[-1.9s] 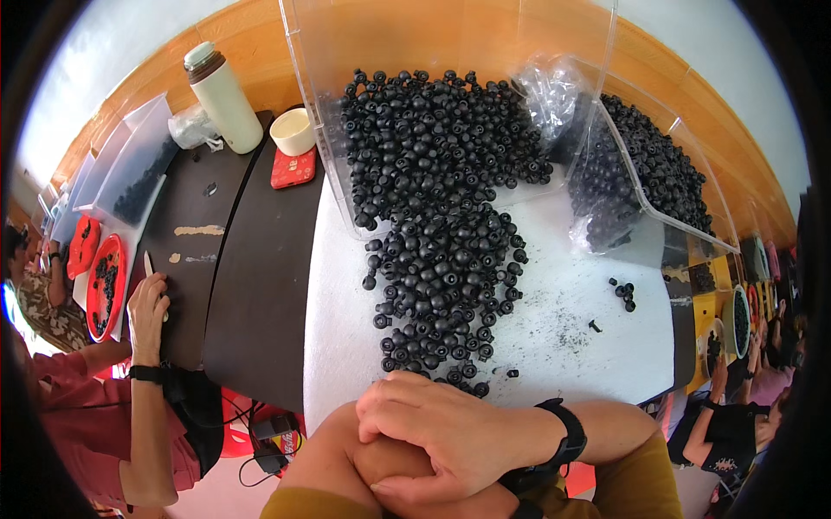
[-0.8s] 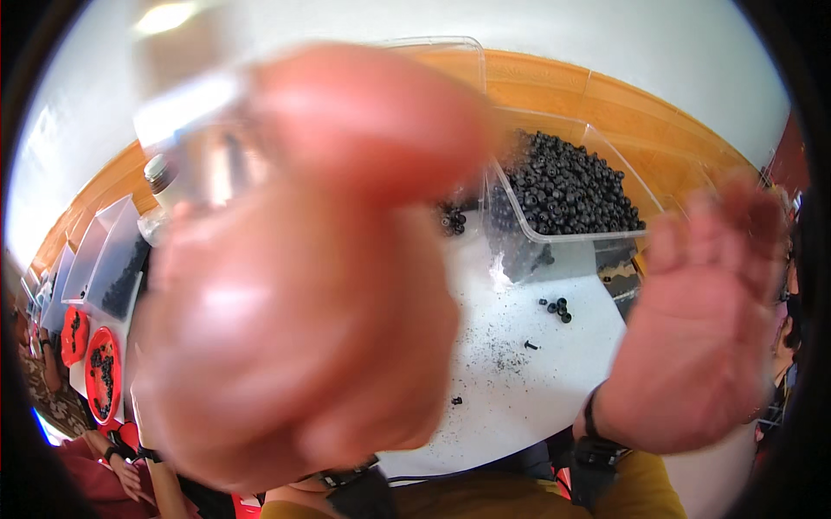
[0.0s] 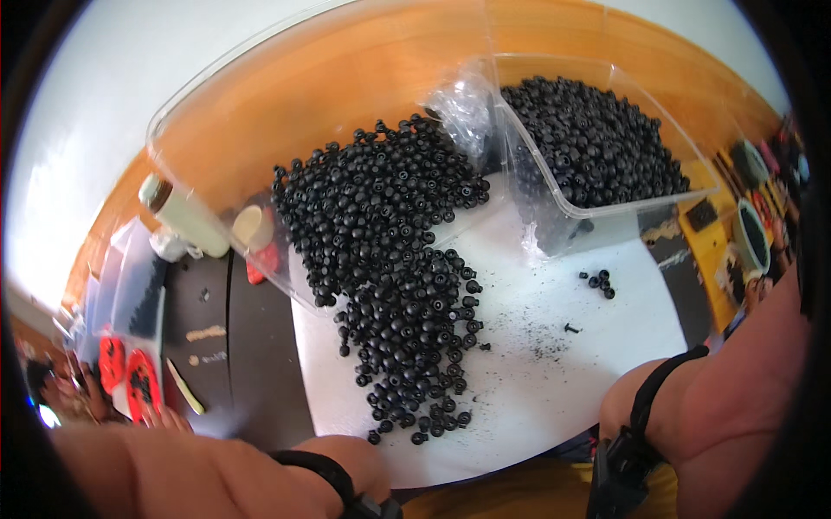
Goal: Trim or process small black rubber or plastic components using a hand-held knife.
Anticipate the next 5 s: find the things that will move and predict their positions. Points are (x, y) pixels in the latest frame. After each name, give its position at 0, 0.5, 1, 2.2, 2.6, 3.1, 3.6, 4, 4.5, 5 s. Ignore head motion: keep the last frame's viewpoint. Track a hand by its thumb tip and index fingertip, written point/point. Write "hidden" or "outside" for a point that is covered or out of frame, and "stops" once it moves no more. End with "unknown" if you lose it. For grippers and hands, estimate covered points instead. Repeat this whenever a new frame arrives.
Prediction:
small steel knife: hidden hidden hidden hidden hidden (320, 409) (443, 417) (447, 363) (393, 320) (431, 330)
round black plastic knob: hidden hidden hidden hidden hidden hidden hidden hidden (476, 340) (466, 355)
left hand: (65, 222)/(106, 235) outside (259, 106)/(316, 125) (213, 192)/(258, 214) (110, 318)/(149, 346) (351, 443)/(370, 445) (447, 448)/(467, 442) (455, 402)/(475, 396) (433, 357)/(446, 364) (465, 370)/(448, 356)

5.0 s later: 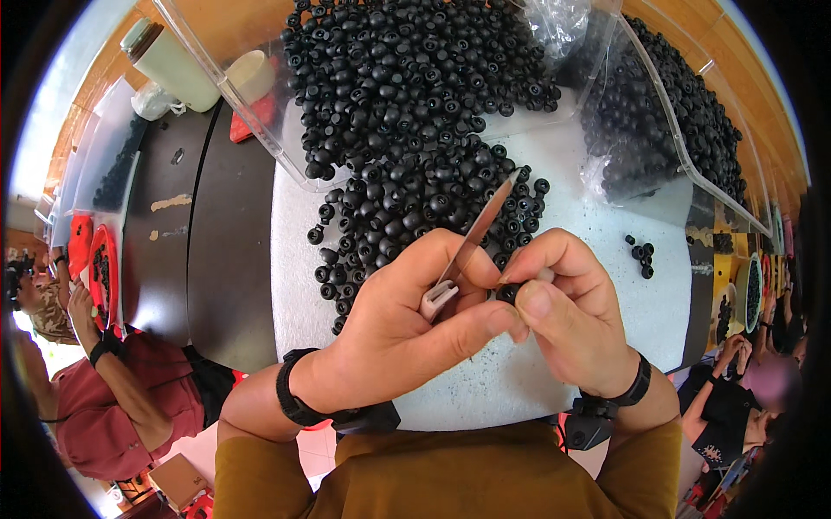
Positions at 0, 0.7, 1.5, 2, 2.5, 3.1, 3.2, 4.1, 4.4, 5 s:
small steel knife: (470, 243) (441, 228) (526, 305) (538, 328) (502, 251) (538, 335) (539, 336) (495, 258) (461, 218) (518, 299)
round black plastic knob: (509, 293) (502, 294) (528, 303) (544, 308) (555, 320) (540, 317) (540, 318) (737, 151) hidden hidden
round black plastic knob: (486, 328) (486, 328) (486, 328) (486, 328) (486, 328) (486, 328) (486, 328) (486, 328) (490, 323) (499, 312)
left hand: (502, 313)/(484, 287) (483, 297)/(483, 284) (474, 329)/(483, 298) (462, 326)/(481, 302) (466, 300)/(468, 279) (473, 332)/(490, 315) (473, 332)/(490, 315) (454, 304)/(459, 288) (442, 276)/(455, 263) (467, 321)/(483, 304)
right hand: (532, 291)/(516, 271) (525, 304)/(520, 271) (522, 335)/(545, 285) (527, 350)/(548, 295) (537, 355)/(555, 306) (527, 353)/(540, 301) (527, 354)/(540, 302) (737, 168)/(751, 147) (495, 340)/(493, 318) (516, 327)/(515, 277)

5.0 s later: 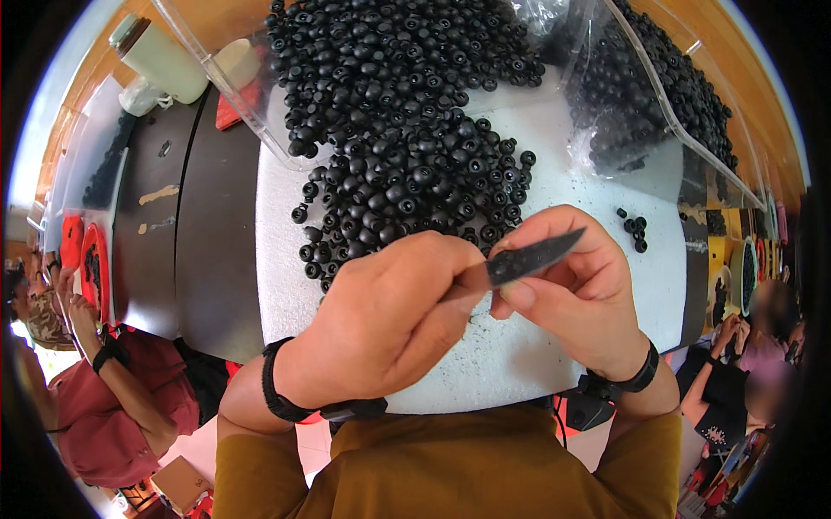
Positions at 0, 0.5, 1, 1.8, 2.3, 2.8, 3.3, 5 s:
small steel knife: (509, 266) (523, 292) (523, 304) (506, 242) (475, 247) (414, 190) (269, 140) (261, 155)
round black plastic knob: (488, 280) (498, 262) (508, 273) (516, 410) (514, 301) (762, 127) hidden hidden
left hand: (456, 292)/(471, 272) (442, 283)/(456, 260) (452, 294)/(463, 274) (449, 277)/(461, 255) (466, 319)/(472, 301) (437, 277)/(447, 291) (313, 185)/(336, 205) (297, 191)/(315, 207)
right hand: (507, 296)/(505, 242) (516, 298)/(501, 229) (529, 300)/(511, 249) (521, 428)/(510, 387) (520, 330)/(515, 282) unknown

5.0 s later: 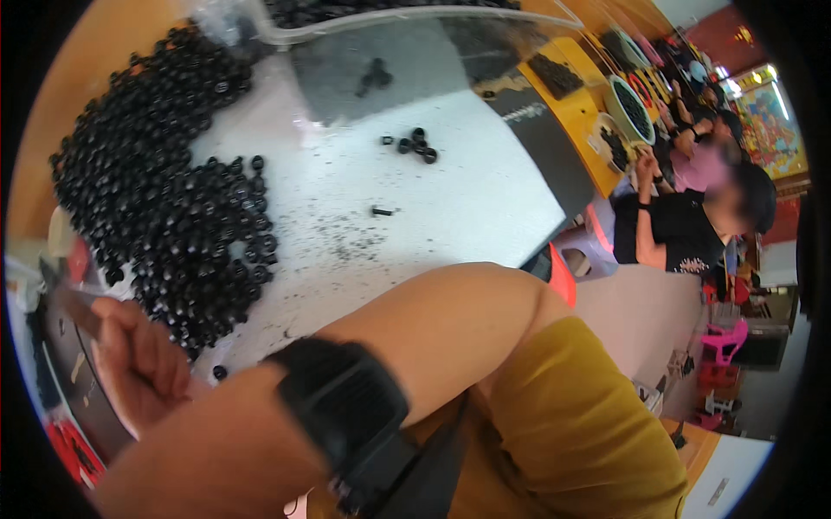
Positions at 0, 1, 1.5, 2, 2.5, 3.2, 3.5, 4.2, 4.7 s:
small steel knife: (75, 306) (100, 274) (147, 268) (236, 307) (251, 307) (257, 304) (259, 290) (270, 309) (225, 270)
round black plastic knob: hidden (259, 166) (205, 240) (211, 257) (204, 294) (217, 289) (227, 333) (214, 299) (228, 316)
left hand: (102, 316)/(122, 317) (131, 289)/(154, 295) (177, 315)/(185, 312) (223, 337)/(207, 322) (231, 321)/(211, 314) (239, 319)/(214, 309) (228, 318)/(209, 303) (241, 323)/(211, 309) (212, 305)/(194, 292)

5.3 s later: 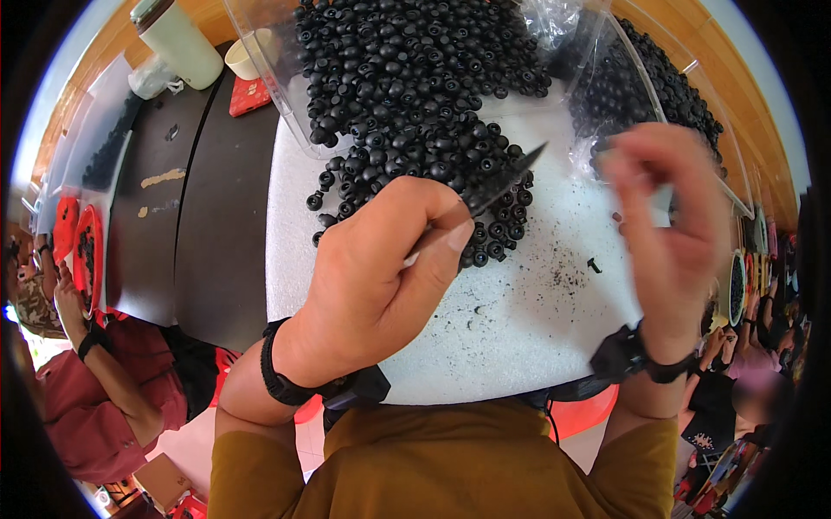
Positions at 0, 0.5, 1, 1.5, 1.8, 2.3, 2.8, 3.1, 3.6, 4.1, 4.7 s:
small steel knife: (483, 195) (486, 204) (494, 204) (503, 212) (503, 218) (506, 237) (534, 289) (534, 287) (505, 224) (534, 284) (500, 211)
round black plastic knob: hidden hidden hidden hidden (530, 186) (532, 208) (540, 252) (537, 256) (561, 264) (538, 250) (643, 364)
left hand: (448, 232)/(452, 222) (444, 235)/(453, 225) (448, 239)/(456, 227) (459, 242)/(449, 229) (455, 245)/(446, 231) (466, 248)/(469, 236) (477, 274)/(482, 254) (475, 273)/(477, 255) (468, 248)/(462, 230) (474, 268)/(478, 251) (467, 244)/(471, 231)
right hand: (619, 163)/(637, 139) (534, 194)/(531, 171) (531, 194)/(534, 180) (540, 193)/(536, 179) (542, 195)/(539, 181) (542, 215)/(536, 187) (554, 273)/(538, 229) (555, 282)/(534, 241) (562, 298)/(560, 249) (542, 284)/(551, 235) (648, 386)/(662, 357)

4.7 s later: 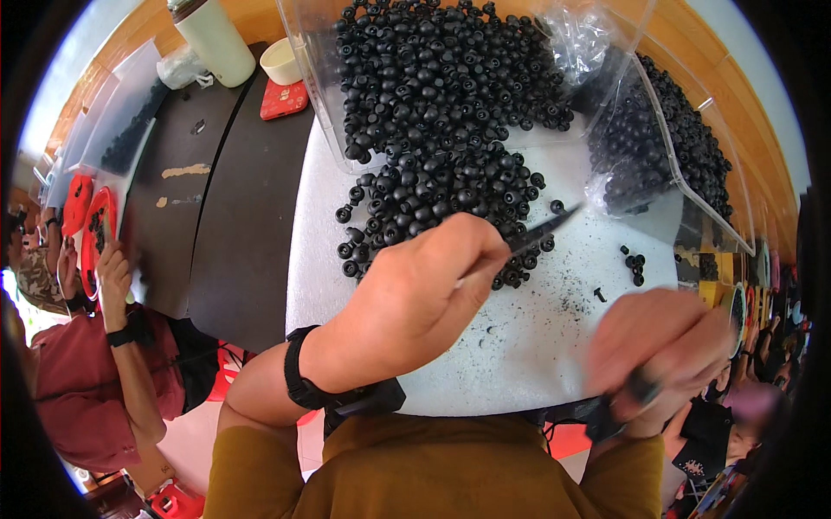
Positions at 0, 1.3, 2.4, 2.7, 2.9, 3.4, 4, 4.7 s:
small steel knife: (523, 241) (532, 270) (545, 310) (545, 319) (546, 318) (526, 246) (479, 199) (445, 175)
round black plastic knob: (557, 206) (544, 240) (547, 286) (547, 293) (549, 292) (556, 302) (620, 283) hidden
left hand: (490, 269)/(496, 257) (490, 280)/(496, 264) (492, 297)/(503, 279) (492, 302)/(503, 282) (491, 300)/(501, 279) (497, 277)/(499, 263) (497, 252)/(500, 286) (478, 221)/(485, 247)
right hand: (645, 404)/(658, 379) (548, 252)/(545, 233) (540, 326)/(550, 280) (547, 332)/(547, 285) (554, 335)/(554, 285) (551, 329)/(558, 289) (610, 303)/(630, 269) (546, 177)/(552, 169)

